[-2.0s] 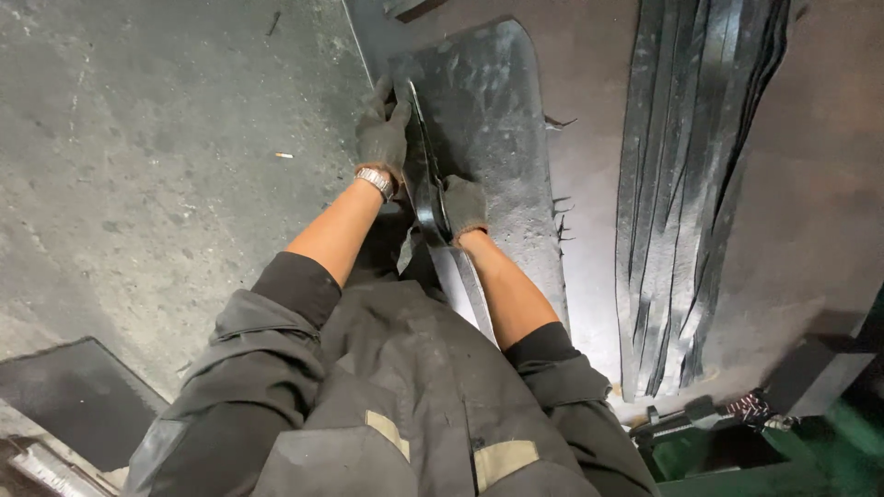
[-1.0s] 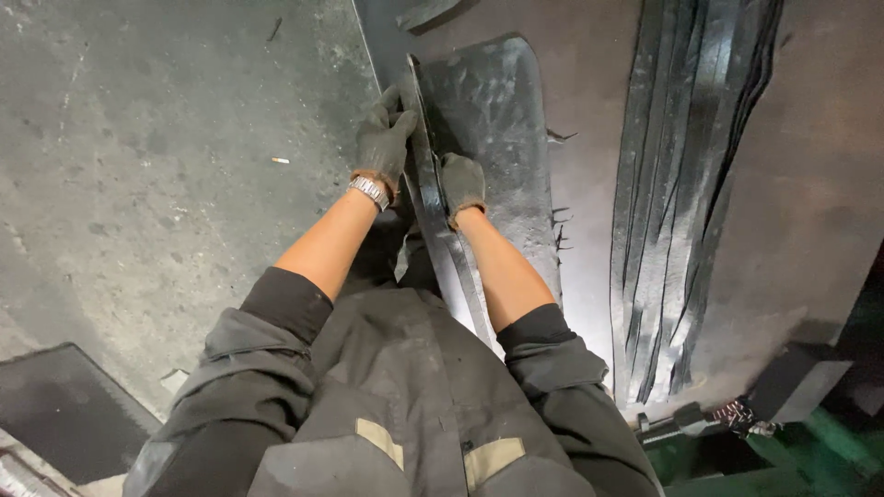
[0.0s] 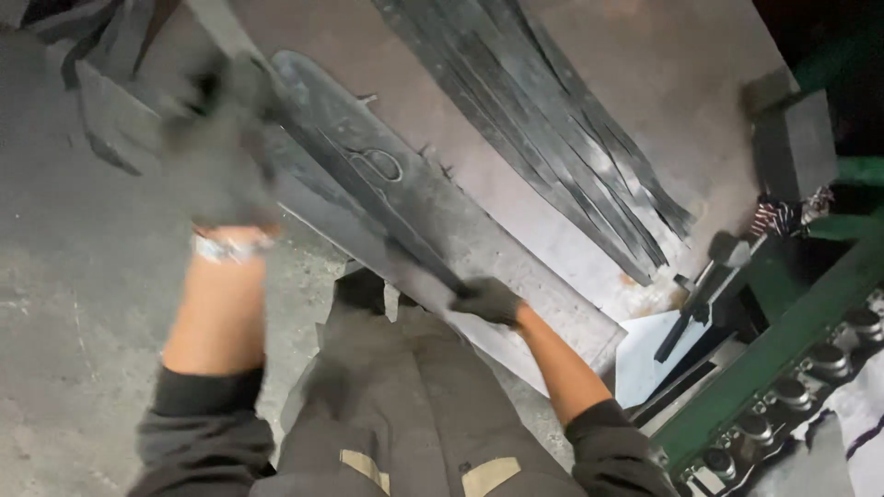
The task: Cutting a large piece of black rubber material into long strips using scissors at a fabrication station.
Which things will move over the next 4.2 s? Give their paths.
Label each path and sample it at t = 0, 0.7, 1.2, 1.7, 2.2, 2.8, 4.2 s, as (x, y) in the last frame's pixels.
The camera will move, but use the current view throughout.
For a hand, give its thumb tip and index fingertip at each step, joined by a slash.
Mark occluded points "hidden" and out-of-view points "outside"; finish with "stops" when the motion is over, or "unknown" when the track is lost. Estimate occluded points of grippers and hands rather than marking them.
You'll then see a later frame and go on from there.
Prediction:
large metal scissors: (345, 152) (345, 152) (345, 152) (379, 176) (532, 347) (598, 367) (599, 415)
large black rubber sheet: (442, 228) (442, 228) (442, 228) (433, 234) (456, 263) (477, 273) (521, 341)
long black rubber strip: (366, 214) (512, 176) (513, 162) (513, 162) hidden hidden hidden
left hand: (248, 69)/(252, 69) (295, 11)/(276, 7) (328, 119)/(288, 122) (373, 155)/(363, 158) (525, 330)/(525, 328) (517, 325)/(502, 325) (554, 393)/(544, 388)
right hand: (452, 308)/(457, 300) (655, 310)/(651, 313) (525, 309)/(524, 305) (499, 310)/(502, 307) (551, 383)/(559, 370) (604, 392)/(616, 392) (617, 438)/(621, 428)

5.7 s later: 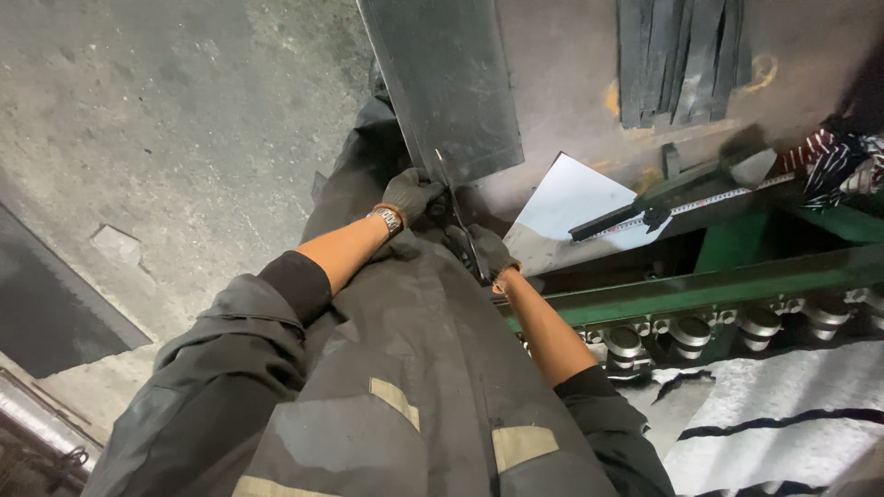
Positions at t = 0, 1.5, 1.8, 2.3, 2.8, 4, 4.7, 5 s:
large metal scissors: (460, 221) (451, 197) (450, 190) (449, 194) (447, 191) (432, 152) (426, 118) (422, 116)
large black rubber sheet: (445, 72) (442, 74) (444, 74) (443, 67) (442, 66) outside stops
long black rubber strip: hidden hidden hidden (435, 174) (432, 171) (423, 159) (419, 146) (413, 139)
left hand: (441, 186)/(431, 180) (438, 176)/(437, 180) (440, 175)/(437, 182) (417, 125)/(399, 98) (419, 118)/(401, 97) (402, 82)/(382, 54) (403, 85)/(382, 57) (387, 50)/(363, 17)
right hand: (450, 228)/(451, 241) (439, 208)/(456, 218) (440, 202)/(452, 208) (436, 201)/(450, 210) (434, 200)/(448, 206) (427, 179)/(444, 186) (424, 134)/(428, 147) (425, 138)/(428, 143)

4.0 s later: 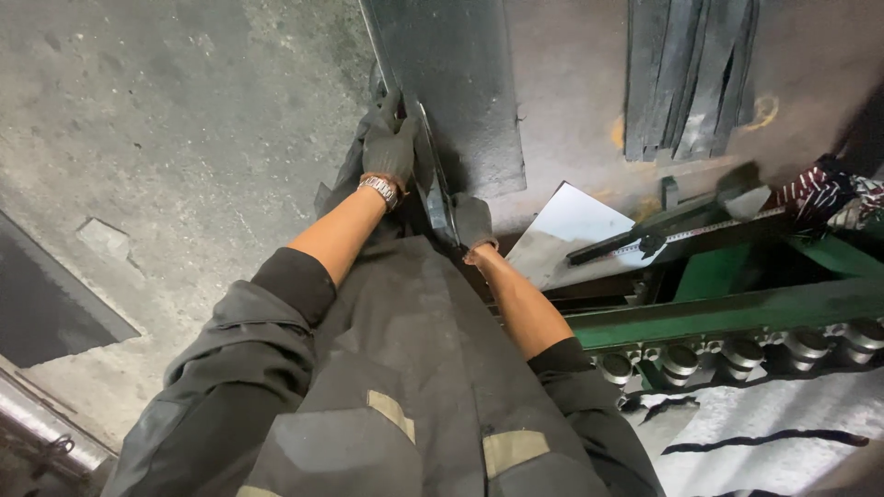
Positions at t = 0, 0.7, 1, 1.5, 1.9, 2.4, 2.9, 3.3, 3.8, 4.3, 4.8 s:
large metal scissors: (439, 179) (434, 145) (430, 141) (427, 141) (421, 96) (422, 103) (417, 100) (415, 105) (401, 44) (404, 54) (406, 55)
long black rubber strip: (432, 193) (429, 182) (423, 173) (417, 156) (415, 128) (412, 122) (405, 105) (401, 105) (397, 84) (397, 78) (392, 63)
left hand: (414, 118)/(394, 87) (416, 123)/(395, 91) (400, 85)/(376, 49) (395, 56)/(376, 30) (393, 64)/(371, 27) (392, 58)/(368, 22) (376, 13)/outside (374, 10)/outside (374, 6)/outside outside outside
right hand: (433, 207)/(449, 212) (432, 162)/(434, 172) (432, 165)/(434, 168) (429, 166)/(438, 172) (408, 130)/(427, 138) (412, 124)/(421, 131) (408, 128)/(421, 137) (410, 133)/(424, 133) (388, 85)/(404, 88) (400, 84)/(411, 92) (404, 83)/(412, 89)

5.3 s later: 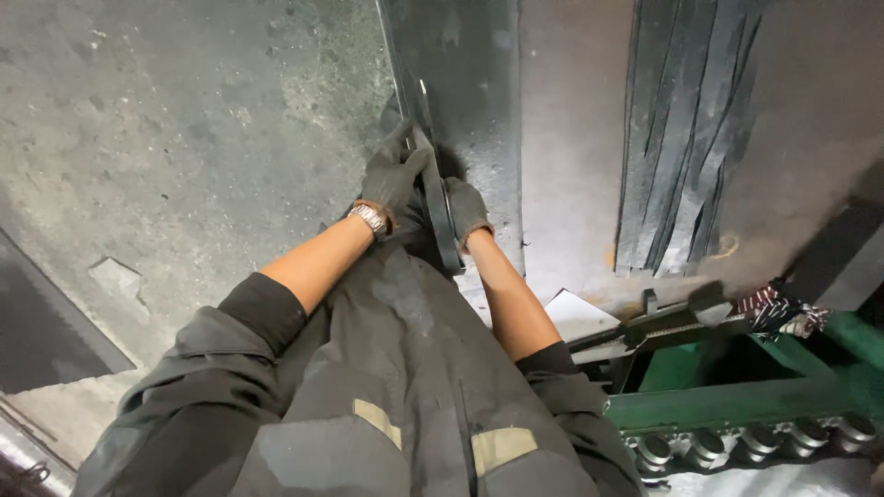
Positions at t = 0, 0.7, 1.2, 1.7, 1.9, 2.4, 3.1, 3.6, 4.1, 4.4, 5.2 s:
large metal scissors: (437, 159) (431, 160) (431, 129) (431, 124) (436, 139) (432, 141) (426, 101) (426, 104) (424, 99) (419, 46) (413, 46)
long black rubber strip: (439, 218) (430, 211) (434, 197) (431, 191) (432, 192) (428, 172) (427, 137) (421, 124) (417, 114) (420, 106) (408, 79)
left hand: (423, 153)/(404, 121) (408, 105)/(393, 70) (409, 101)/(396, 74) (409, 88)/(389, 51) (406, 72)/(385, 33) (404, 65)/(385, 25) (408, 60)/(387, 29) (392, 6)/outside outside outside outside
right hand: (424, 188)/(436, 195) (430, 186)/(437, 190) (432, 158)/(436, 166) (428, 159)/(430, 156) (432, 164)/(439, 166) (429, 162)/(439, 171) (416, 121)/(432, 134) (419, 131)/(430, 133) (425, 119)/(433, 129) (405, 83)/(425, 88) (412, 75)/(420, 84)

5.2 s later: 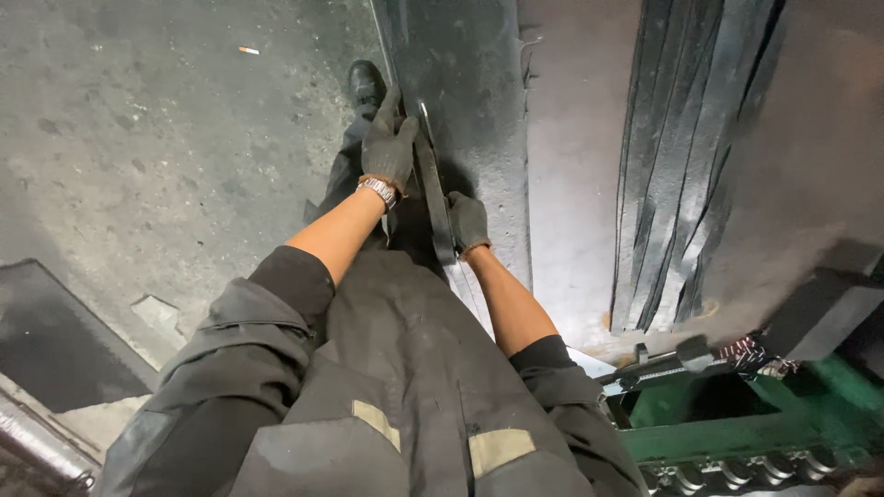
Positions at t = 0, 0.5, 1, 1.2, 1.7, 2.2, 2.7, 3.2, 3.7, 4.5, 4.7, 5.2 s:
large metal scissors: (439, 177) (435, 147) (431, 138) (432, 141) (428, 134) (421, 95) (419, 97) (410, 43) (409, 47) outside outside (411, 37)
long black rubber strip: (441, 232) (438, 217) (434, 198) (433, 193) (423, 174) (420, 149) (417, 141) (413, 125) (409, 118) (398, 78) (394, 76) (408, 89)
left hand: (411, 119)/(392, 85) (413, 120)/(392, 86) (404, 83)/(379, 51) (398, 71)/(376, 39) (398, 62)/(379, 28) (394, 46)/(371, 14) outside outside outside outside outside outside
right hand: (438, 202)/(445, 205) (438, 178)/(443, 180) (433, 165)/(435, 166) (436, 166)/(437, 165) (426, 157)/(434, 160) (423, 121)/(427, 129) (426, 126)/(428, 130) (406, 79)/(418, 90) (409, 76)/(419, 87) (397, 30)/(407, 43) (391, 28)/(405, 43) (408, 69)/(416, 77)

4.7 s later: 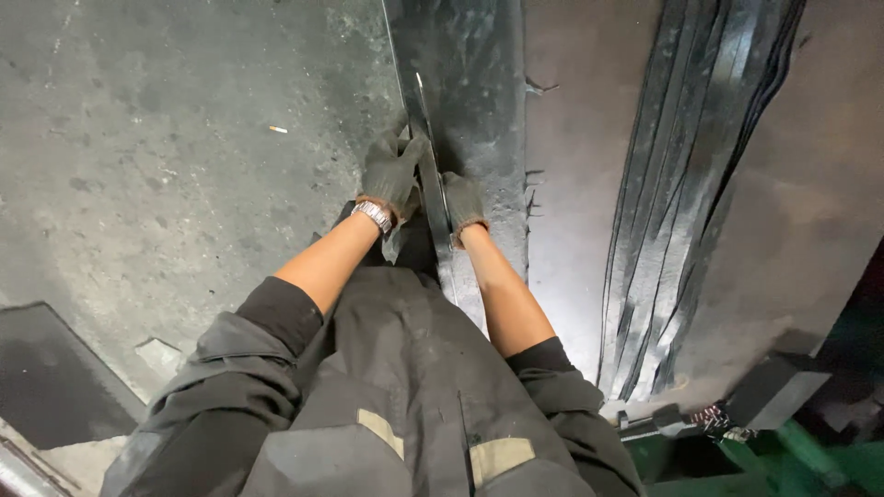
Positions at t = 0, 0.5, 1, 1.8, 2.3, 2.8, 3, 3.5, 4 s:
large metal scissors: (435, 155) (444, 180) (439, 178) (434, 148) (432, 148) (431, 115) (431, 113) (424, 105) (425, 104)
long black rubber strip: (439, 237) (448, 244) (442, 241) (438, 230) (432, 223) (436, 221) (438, 218) (430, 206) (427, 205)
left hand: (422, 140)/(408, 117) (417, 130)/(405, 118) (420, 124)/(406, 98) (410, 86)/(392, 55) (407, 78)/(391, 49) (406, 81)/(391, 51) (407, 80)/(393, 53) (397, 39)/(382, 11) (383, 35)/(371, 15)
right hand: (431, 180)/(439, 185) (441, 206)/(446, 208) (441, 202)/(446, 205) (435, 170)/(440, 175) (425, 171)/(436, 175) (435, 142)/(439, 146) (436, 136)/(438, 142) (421, 132)/(430, 141) (427, 132)/(434, 138)

